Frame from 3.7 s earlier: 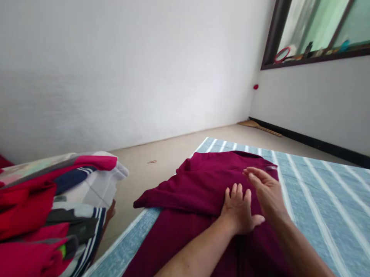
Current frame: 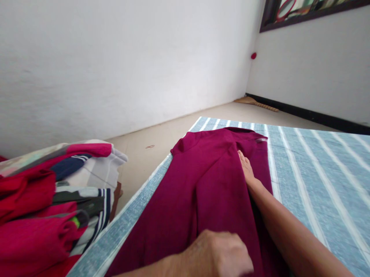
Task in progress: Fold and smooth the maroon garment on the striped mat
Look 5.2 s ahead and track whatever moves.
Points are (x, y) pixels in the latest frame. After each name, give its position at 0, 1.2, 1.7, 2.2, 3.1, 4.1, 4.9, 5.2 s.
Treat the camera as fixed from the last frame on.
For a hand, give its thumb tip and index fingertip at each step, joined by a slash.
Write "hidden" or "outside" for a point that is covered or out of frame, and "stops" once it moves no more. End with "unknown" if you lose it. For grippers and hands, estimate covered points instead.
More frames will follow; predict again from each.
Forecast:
maroon sweatshirt: (211, 196) (210, 186) (207, 176) (206, 174) (206, 173) (206, 175) (207, 184) (206, 195)
right hand: (235, 162)/(232, 152) (235, 162)/(230, 152) (235, 159)/(229, 151) (232, 150)/(228, 150) (229, 141)/(231, 142) (234, 140)/(234, 142) (226, 156)/(224, 157) (224, 155)/(224, 157)

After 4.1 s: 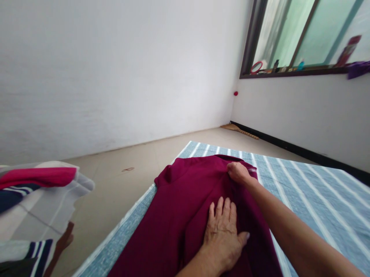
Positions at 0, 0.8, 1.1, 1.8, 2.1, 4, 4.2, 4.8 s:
maroon sweatshirt: (199, 214) (200, 229) (200, 249) (202, 271) (202, 276) outside outside outside
left hand: (250, 233)/(235, 203) (250, 235)/(240, 205) (236, 227)/(236, 205) (175, 258)/(178, 232) (173, 256)/(176, 231) outside outside unknown
right hand: (229, 170)/(228, 172) (222, 190)/(219, 191) (221, 190)/(220, 191) unknown

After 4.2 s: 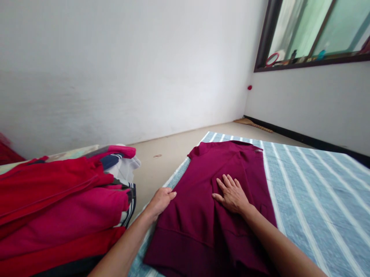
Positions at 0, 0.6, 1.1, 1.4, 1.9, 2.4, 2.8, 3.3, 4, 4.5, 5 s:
right hand: (212, 194)/(217, 180) (213, 195)/(217, 180) (211, 243)/(208, 234) (202, 276)/(201, 264) (196, 275)/(194, 271) outside/(193, 273) (223, 226)/(219, 230) (224, 222)/(228, 204) stops

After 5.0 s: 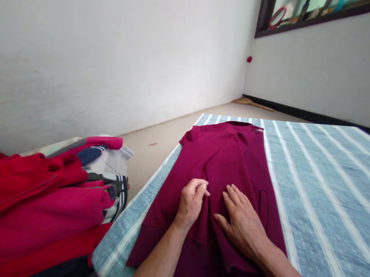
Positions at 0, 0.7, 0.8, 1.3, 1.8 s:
maroon sweatshirt: (214, 187) (211, 184) (211, 183) (210, 182) (211, 180)
left hand: (205, 184)/(208, 185) (150, 173)/(146, 179) (151, 173)/(147, 183) (168, 161)/(168, 162) (222, 165)/(222, 155)

